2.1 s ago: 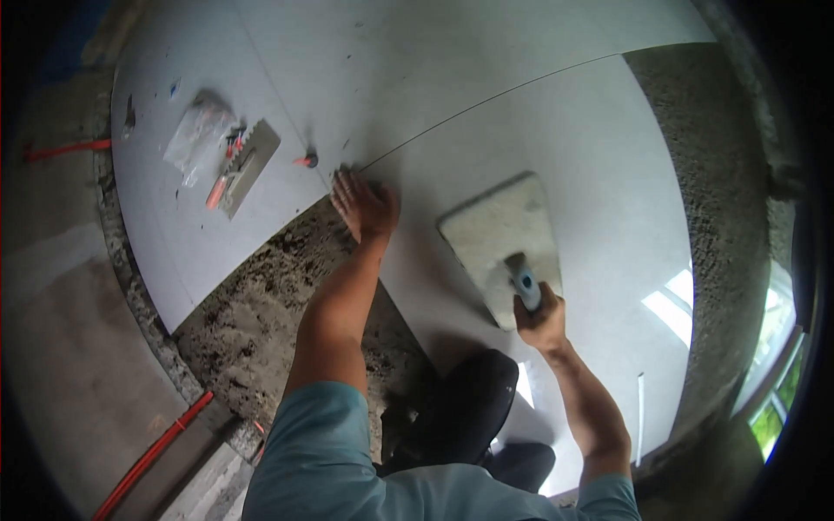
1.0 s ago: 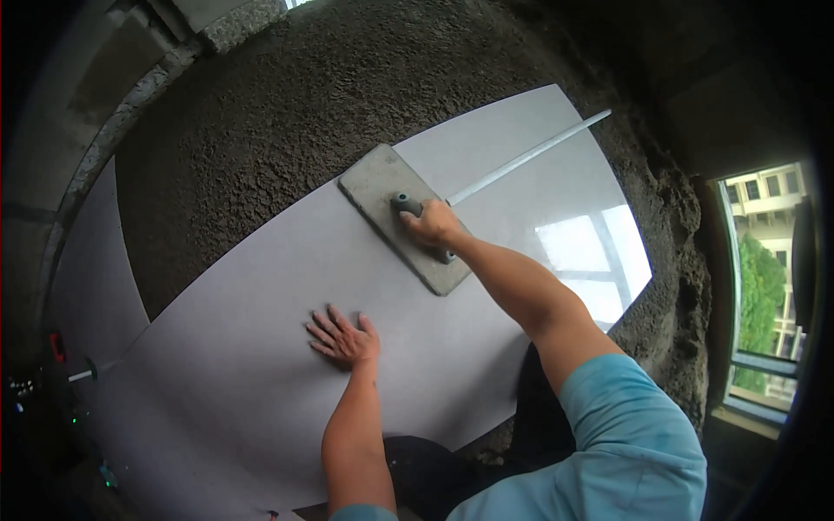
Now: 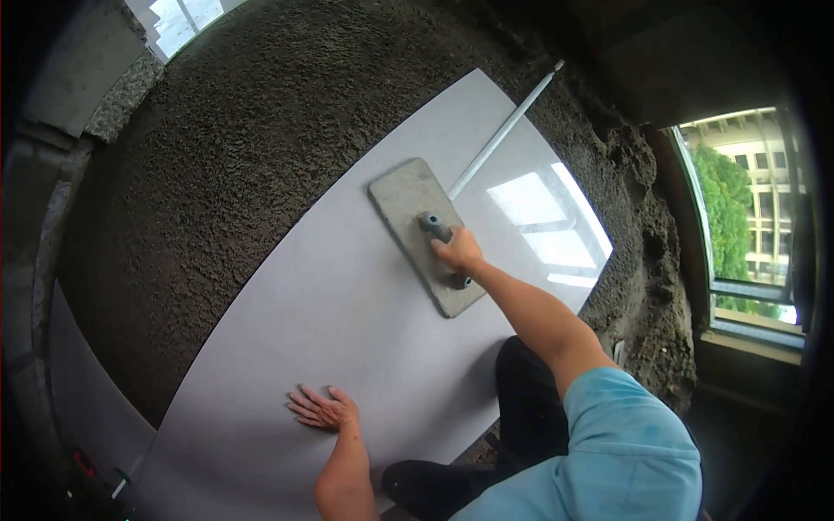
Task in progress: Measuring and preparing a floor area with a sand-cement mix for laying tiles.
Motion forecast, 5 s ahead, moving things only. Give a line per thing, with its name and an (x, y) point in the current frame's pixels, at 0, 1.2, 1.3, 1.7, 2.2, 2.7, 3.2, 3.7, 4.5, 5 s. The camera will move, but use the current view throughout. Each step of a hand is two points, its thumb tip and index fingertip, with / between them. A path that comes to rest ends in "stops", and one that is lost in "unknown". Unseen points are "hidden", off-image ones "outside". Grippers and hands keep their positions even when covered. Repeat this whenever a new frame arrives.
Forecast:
rectangular tile beating float with handle: (429, 237) (469, 170) (424, 223) (339, 313) (396, 332) (510, 298) (576, 276) (573, 266) (519, 304) (501, 349)
left hand: (330, 389)/(298, 386) (332, 388)/(300, 385) (332, 385)/(300, 383) (335, 381)/(306, 378) (384, 408)/(359, 402) (360, 416)/(339, 413) (347, 415)/(327, 411) (345, 417)/(327, 412) (369, 456)/(351, 455) (374, 487)/(345, 489)
right hand: (434, 242)/(446, 242) (465, 191)/(468, 193) (436, 223)/(442, 220) (363, 317)/(363, 304) (416, 344)/(417, 328) (516, 302)/(523, 299) (580, 265)/(579, 269) (577, 262)/(576, 264) (534, 305)/(533, 296) (521, 338)/(522, 336)

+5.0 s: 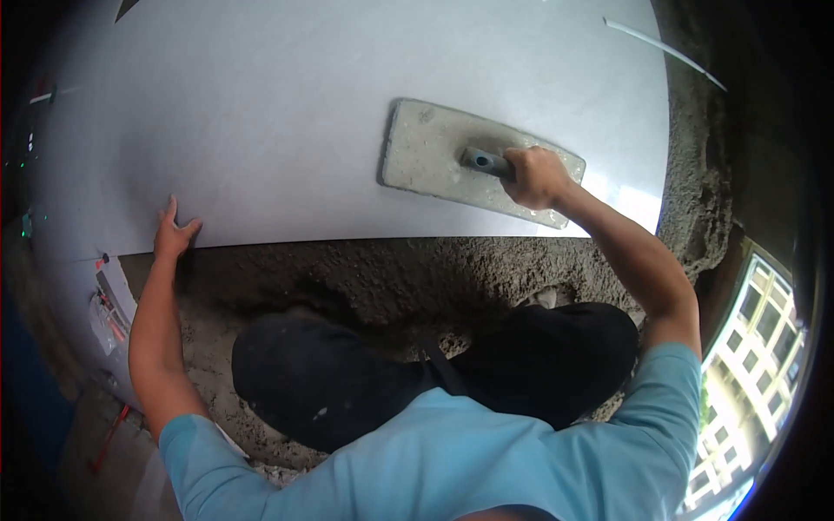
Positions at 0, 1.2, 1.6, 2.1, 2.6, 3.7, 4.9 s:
rectangular tile beating float with handle: (480, 162) (302, 175) (269, 139) (208, 187) (255, 188) (327, 144) (322, 106)
left hand: (197, 221)/(173, 194) (150, 200)/(132, 202) (141, 195)/(124, 204) (138, 195)/(120, 207) (140, 196)/(122, 209) (147, 209)/(129, 214) (494, 130)/(499, 71)
right hand: (515, 172)/(517, 174) (332, 176)/(342, 167) (287, 163)/(286, 156) (226, 184)/(230, 181) (277, 185)/(285, 185) (358, 149)/(371, 144) (583, 22)/(592, 5)

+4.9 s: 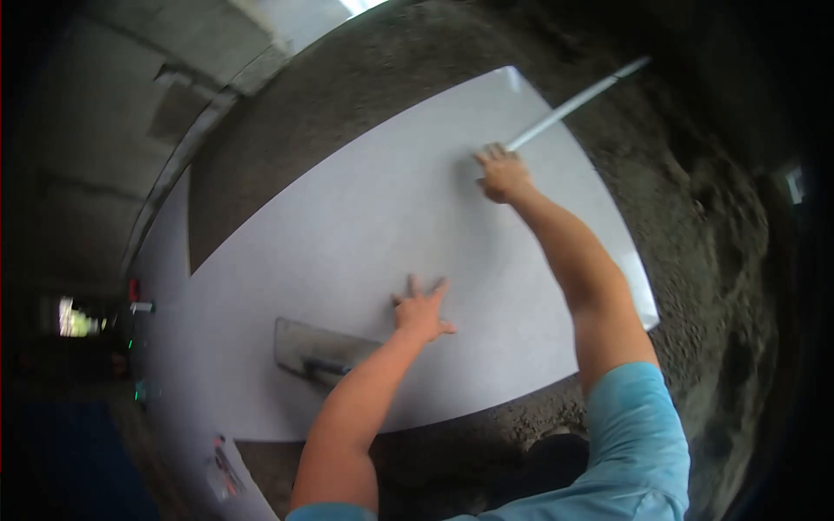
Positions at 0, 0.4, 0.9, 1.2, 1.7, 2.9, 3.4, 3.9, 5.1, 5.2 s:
measuring tape strip: (573, 104) (591, 225) (626, 311) (623, 320) (620, 326) (537, 161) (496, 47) (471, 26) stops
left hand: (450, 330)/(439, 279) (463, 334)/(456, 281) (542, 383)/(528, 368) (558, 403)/(546, 393) (568, 392)/(552, 378) (514, 238)/(496, 217) (504, 219)/(487, 195) (509, 223)/(493, 199) unknown
right hand: (483, 180)/(481, 154) (545, 325)/(542, 295) (566, 402)/(583, 397) (563, 404)/(580, 403) (573, 406)/(577, 405) (601, 301)/(596, 305) (543, 102)/(543, 103) (527, 84)/(529, 85) stops

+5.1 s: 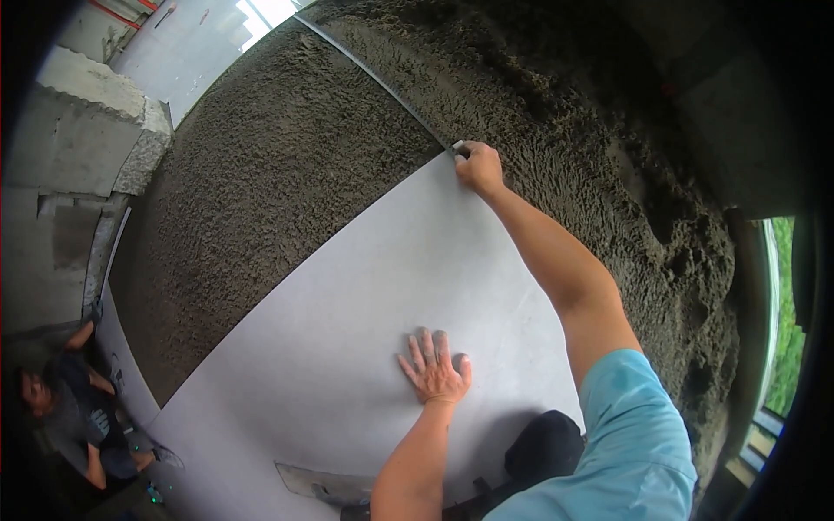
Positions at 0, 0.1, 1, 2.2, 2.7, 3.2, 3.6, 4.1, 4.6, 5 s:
measuring tape strip: (380, 81) (381, 80) (375, 78) (439, 266) (395, 437) (446, 488) (553, 486) (731, 451) (728, 424) (722, 430)
right hand: (461, 157)/(457, 149) (462, 157)/(458, 149) (460, 159)/(456, 150) (546, 347)/(546, 344) (554, 461)/(551, 462) (674, 431)/(672, 434) (600, 478)/(594, 464) (730, 457)/(740, 443) (702, 426)/(709, 417) (696, 429)/(702, 422)

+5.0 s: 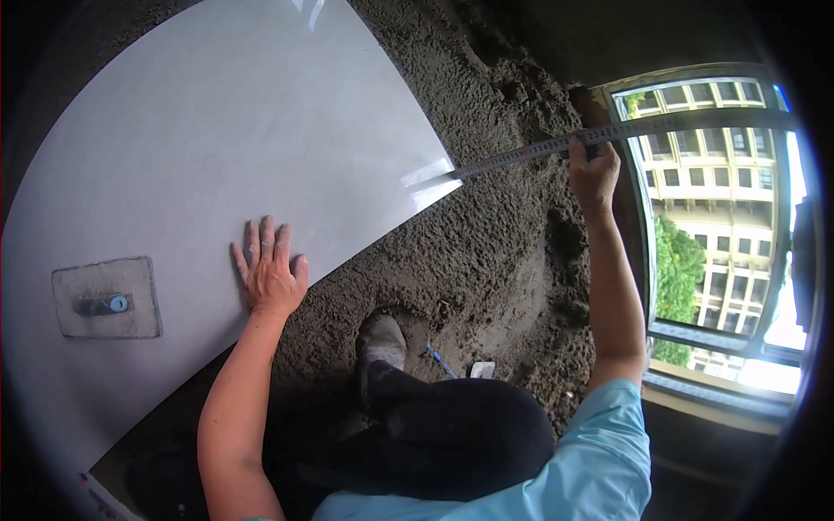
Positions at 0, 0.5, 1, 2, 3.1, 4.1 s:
measuring tape strip: (612, 132) (579, 159) outside (416, 31) (348, 115) (409, 71)
left hand: (298, 259)/(281, 226) (308, 256)/(291, 225) (302, 253)/(284, 223) (307, 255)/(290, 225) (292, 261)/(280, 235) (308, 137)/(290, 141)
right hand: (574, 138)/(579, 138) (585, 156)/(579, 148) (665, 493)/outside outside (374, 100)/(357, 114) (278, 198)/(278, 198)

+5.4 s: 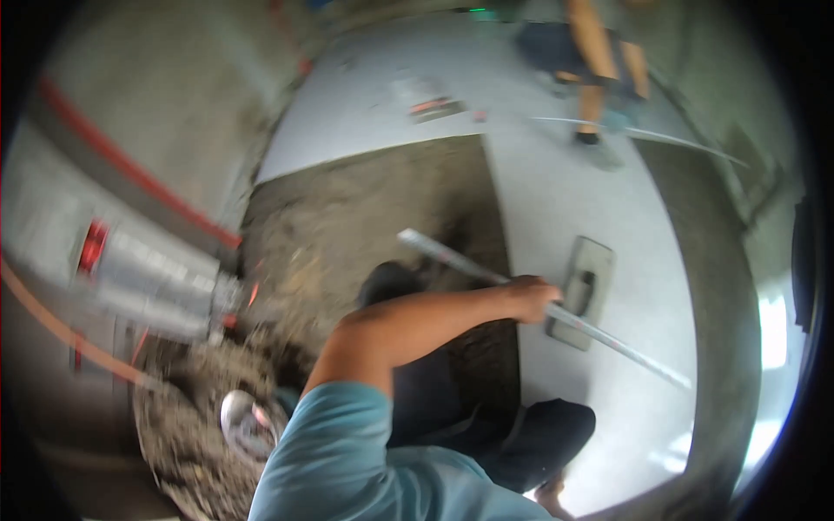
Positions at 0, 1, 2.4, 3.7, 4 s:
measuring tape strip: (547, 306) (629, 342) (582, 375) stops
left hand: (529, 309)/(542, 307) (601, 358)/(607, 349) (373, 309)/(441, 304) (359, 311)/(415, 301) (357, 312)/(412, 299)
right hand: (562, 463)/(555, 461) (548, 456)/(536, 459) (552, 462)/(545, 462) (547, 461)/(536, 466) (548, 459)/(537, 463)

